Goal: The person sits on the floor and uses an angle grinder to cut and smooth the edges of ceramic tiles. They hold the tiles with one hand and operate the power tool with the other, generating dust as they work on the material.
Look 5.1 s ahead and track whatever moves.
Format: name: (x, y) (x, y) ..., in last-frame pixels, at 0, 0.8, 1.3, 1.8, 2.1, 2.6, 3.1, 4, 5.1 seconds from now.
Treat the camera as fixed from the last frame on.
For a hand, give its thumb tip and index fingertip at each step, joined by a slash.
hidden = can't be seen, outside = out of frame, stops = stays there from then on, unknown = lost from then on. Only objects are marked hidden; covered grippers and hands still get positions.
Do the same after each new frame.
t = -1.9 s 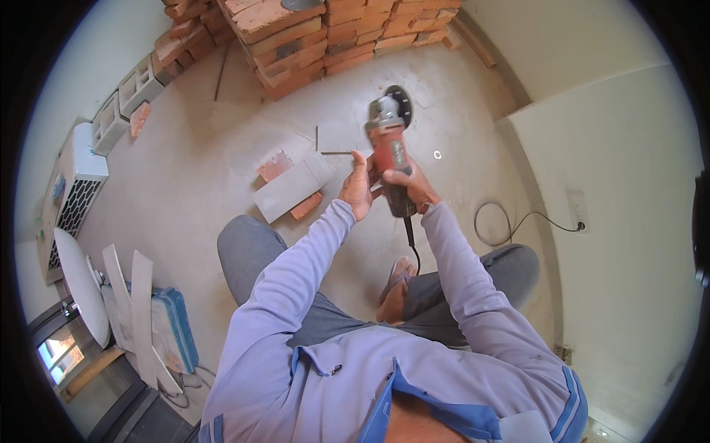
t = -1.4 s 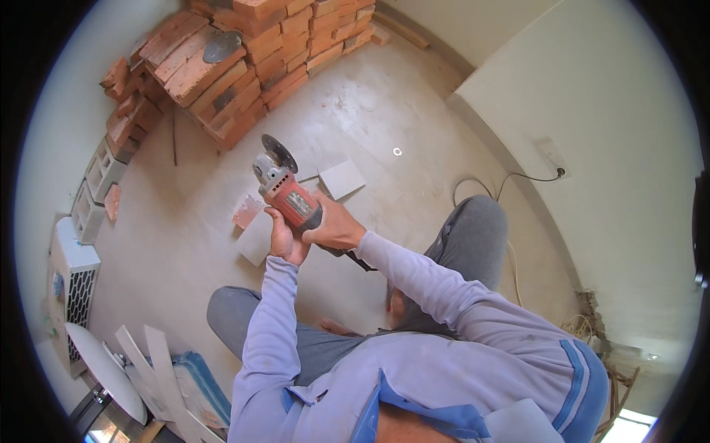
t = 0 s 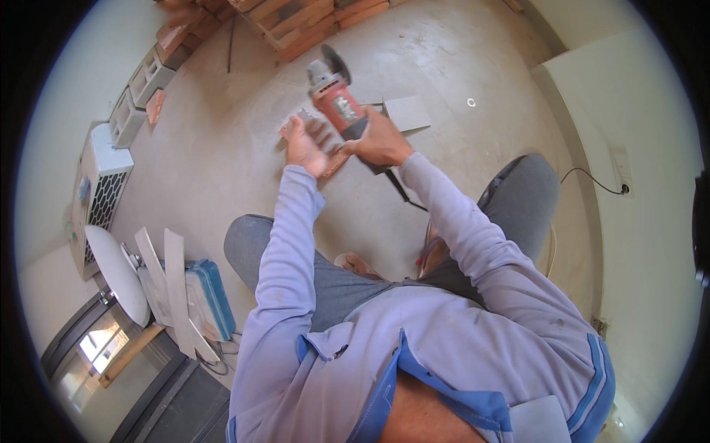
red and black angle grinder: (341, 107) (313, 129) stops
left hand: (295, 114)/(315, 119) (312, 168)/(285, 131) stops
right hand: (349, 148)/(362, 115) (331, 165)/(339, 139) (332, 162)/(335, 142) stops

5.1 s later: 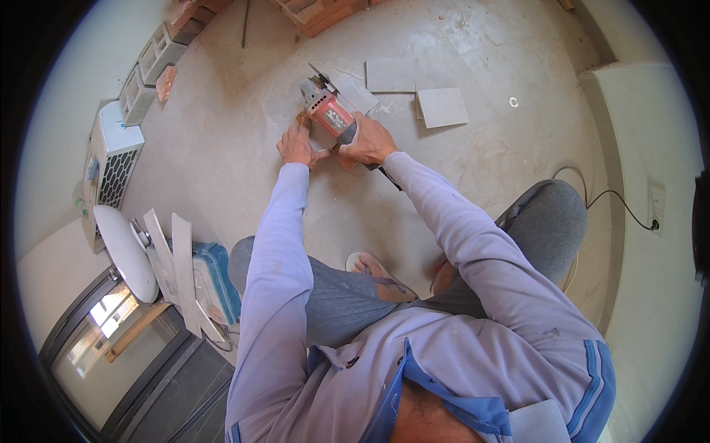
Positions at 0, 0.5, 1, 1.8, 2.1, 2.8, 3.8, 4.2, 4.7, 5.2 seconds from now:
right hand: (348, 151)/(357, 125) (349, 153)/(358, 126) (352, 156)/(359, 128) (352, 154)/(360, 129) (348, 152)/(361, 128) (353, 158)/(365, 133) (354, 160)/(367, 134) (351, 154)/(362, 130) (354, 159)/(366, 133) (357, 164)/(367, 136)

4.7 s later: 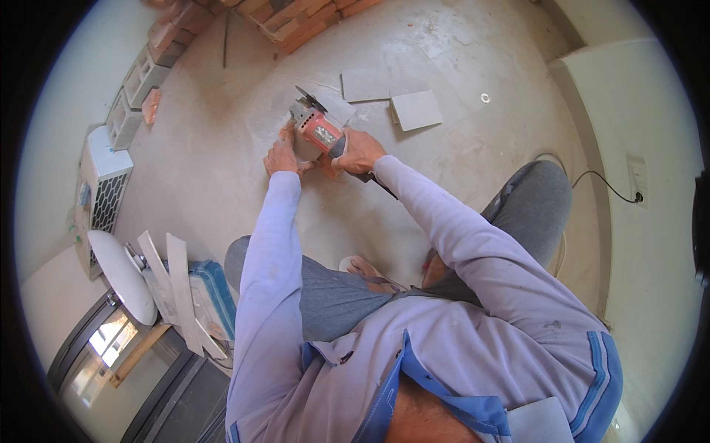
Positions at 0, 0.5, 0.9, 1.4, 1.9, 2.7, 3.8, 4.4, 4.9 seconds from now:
red and black angle grinder: (321, 132) (323, 137) (322, 135) (321, 133) (326, 137) (324, 135) (326, 136) (330, 140) (333, 143)
right hand: (337, 168)/(347, 142) (340, 172)/(348, 145) (337, 170)/(346, 144) (338, 170)/(346, 145) (341, 173)/(351, 147) (340, 171)/(348, 146) (343, 172)/(351, 148) (348, 174)/(357, 150) (351, 177)/(360, 152)

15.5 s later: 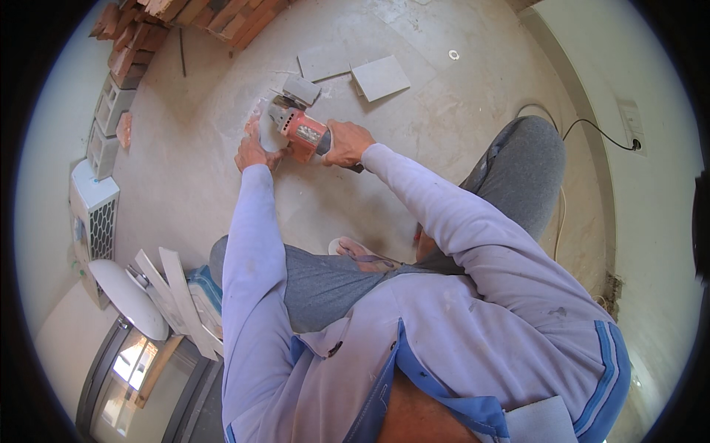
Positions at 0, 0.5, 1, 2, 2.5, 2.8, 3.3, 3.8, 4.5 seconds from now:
red and black angle grinder: (305, 130) (305, 130) (332, 95) (387, 13) (320, 73) (310, 91) (303, 95) (306, 90) (313, 89)
long gray ceramic tile: (273, 134) (272, 134) (280, 121) (268, 131) (292, 122) (296, 119) (301, 114) stops
left hand: (289, 153)/(257, 119) (288, 153)/(258, 118) (290, 152)/(257, 120) (257, 145)/(272, 137) (302, 144)/(289, 153) (311, 138)/(291, 150) (319, 131)/(296, 142) stops
right hand: (328, 162)/(333, 136) (329, 162)/(334, 137) (345, 132)/(356, 101) (387, 43)/(379, 35) (321, 88)/(326, 95) (310, 102)/(319, 111) (301, 108)/(312, 111) (302, 103)/(314, 105) (312, 103)/(321, 106)

